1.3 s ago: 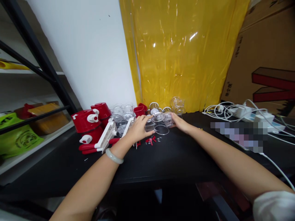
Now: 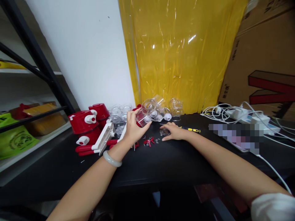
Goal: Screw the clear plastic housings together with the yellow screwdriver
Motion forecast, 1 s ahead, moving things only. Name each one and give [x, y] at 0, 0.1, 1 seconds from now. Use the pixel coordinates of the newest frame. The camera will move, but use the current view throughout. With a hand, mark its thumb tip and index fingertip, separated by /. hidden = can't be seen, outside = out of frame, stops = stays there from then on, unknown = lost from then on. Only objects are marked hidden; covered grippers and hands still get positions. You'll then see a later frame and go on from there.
clear plastic housing: [150, 110] [151, 110] [161, 112]
left hand: [148, 121]/[141, 108] [148, 121]/[142, 108] [151, 124]/[159, 118]
right hand: [161, 141]/[159, 129] [161, 142]/[159, 128] [166, 100]/[165, 107]

